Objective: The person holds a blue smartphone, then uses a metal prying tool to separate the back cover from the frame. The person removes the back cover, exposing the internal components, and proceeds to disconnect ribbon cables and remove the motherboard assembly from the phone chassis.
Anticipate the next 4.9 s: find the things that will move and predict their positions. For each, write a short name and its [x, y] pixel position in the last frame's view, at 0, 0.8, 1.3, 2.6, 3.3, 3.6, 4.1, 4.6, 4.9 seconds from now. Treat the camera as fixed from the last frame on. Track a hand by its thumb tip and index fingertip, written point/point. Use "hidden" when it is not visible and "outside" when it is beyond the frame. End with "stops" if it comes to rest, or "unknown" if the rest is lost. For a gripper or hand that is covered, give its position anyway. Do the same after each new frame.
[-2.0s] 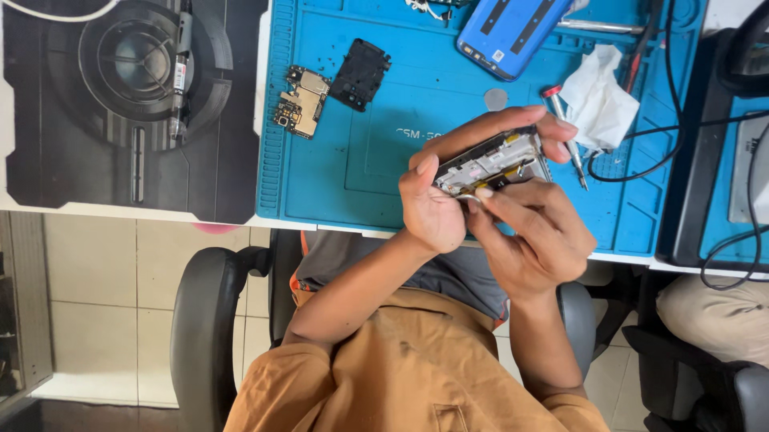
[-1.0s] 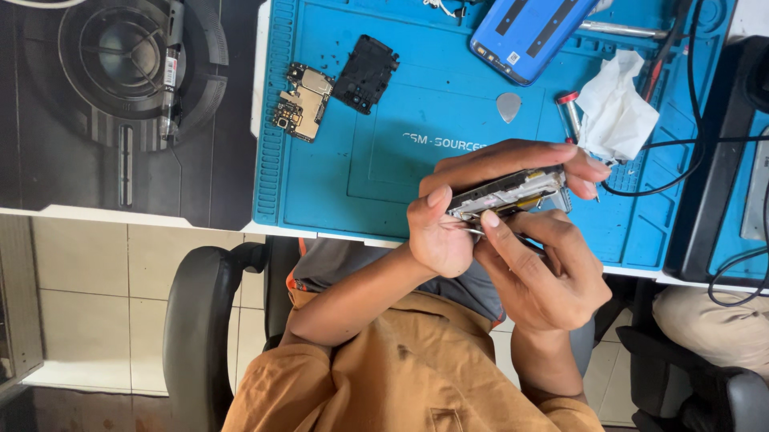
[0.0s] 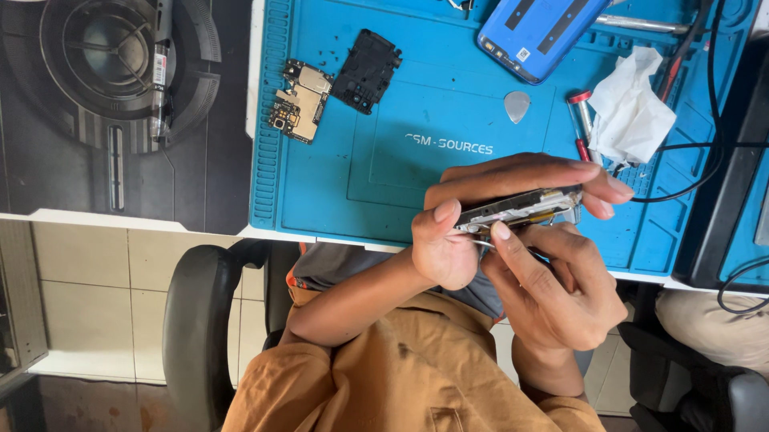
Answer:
opened smartphone chassis with battery: [519, 210] [520, 212] [520, 215] [409, 160] [433, 257] [421, 242] [424, 221] [410, 216] [416, 216]
metal prying pick: [517, 106] [517, 106] [517, 106] [517, 106] [484, 144] [466, 165] [426, 212] [415, 208] [414, 212]
metal tweezers: [485, 244] [486, 243] [483, 244] [552, 192] [516, 251] [516, 251] hidden hidden hidden
left hand: [440, 203]/[581, 181] [458, 209]/[581, 196] [448, 202]/[594, 183] [290, 116]/[392, 72] [338, 140]/[526, 114] [341, 127]/[500, 92] [349, 140]/[467, 76] [328, 157]/[468, 69] [339, 156]/[467, 68]
right hand: [494, 231]/[506, 221] [492, 236]/[507, 224] [495, 236]/[507, 224] [547, 190]/[553, 168] [532, 128]/[543, 124] [518, 119]/[519, 99] [424, 210]/[435, 199] [422, 212]/[425, 204] [423, 216]/[426, 208]

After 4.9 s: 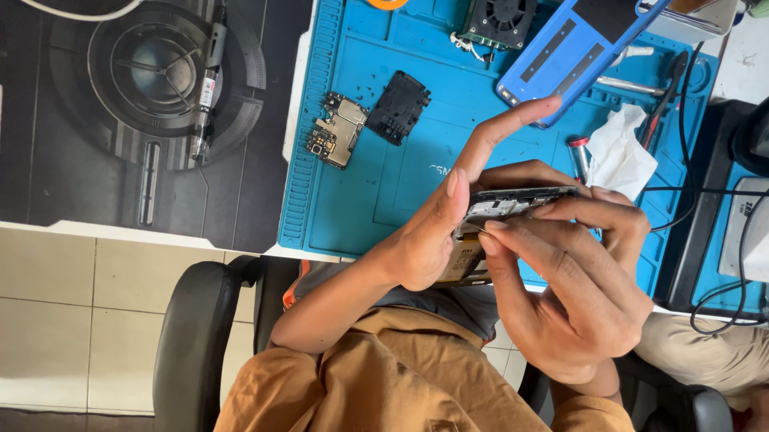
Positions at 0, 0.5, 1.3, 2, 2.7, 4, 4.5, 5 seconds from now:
left hand: [451, 174]/[539, 111] [454, 181]/[546, 118] [447, 193]/[546, 121] [449, 191]/[549, 122] [451, 189]/[546, 118] [446, 184]/[549, 118] stops
right hand: [486, 232]/[503, 224] [489, 234]/[503, 227] [487, 241]/[506, 238] [493, 238]/[503, 231] [499, 232]/[498, 220] [485, 227]/[494, 221] [497, 225]/[495, 218] [506, 233]/[496, 221]

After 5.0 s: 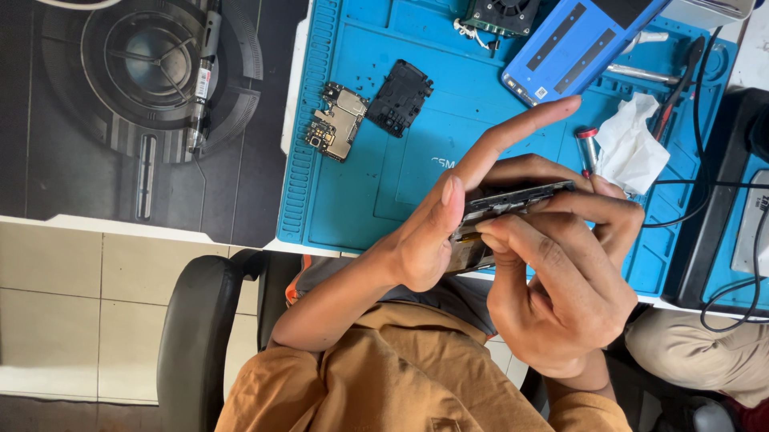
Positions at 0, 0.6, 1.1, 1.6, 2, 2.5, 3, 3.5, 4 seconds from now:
opened smartphone chassis with battery: [496, 223] [498, 227] [495, 224] [488, 217] [485, 190] [491, 185] [503, 185] [494, 182] [495, 177]
metal prying pick: [473, 230] [477, 231] [472, 239] [503, 234] [494, 229] [502, 228] [525, 225] [536, 220] [515, 219]
left hand: [441, 190]/[549, 116] [440, 186]/[551, 115] [435, 189]/[548, 114] [425, 175]/[541, 110] [437, 191]/[508, 91] [461, 201]/[507, 94] [510, 204]/[509, 105] [503, 182]/[467, 102] [502, 186]/[464, 102]
right hand: [506, 232]/[495, 220] [493, 223]/[500, 223] [481, 232]/[495, 228] [505, 228]/[518, 237] [513, 230]/[498, 203] [477, 233]/[491, 210] [509, 230]/[519, 214] [528, 218]/[549, 195] [527, 220]/[533, 208]

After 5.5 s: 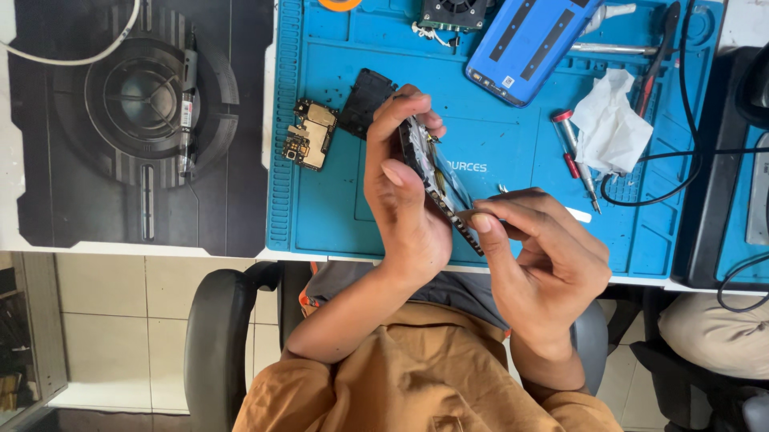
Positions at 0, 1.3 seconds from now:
left hand: [393, 174]/[423, 114] [401, 170]/[441, 111]

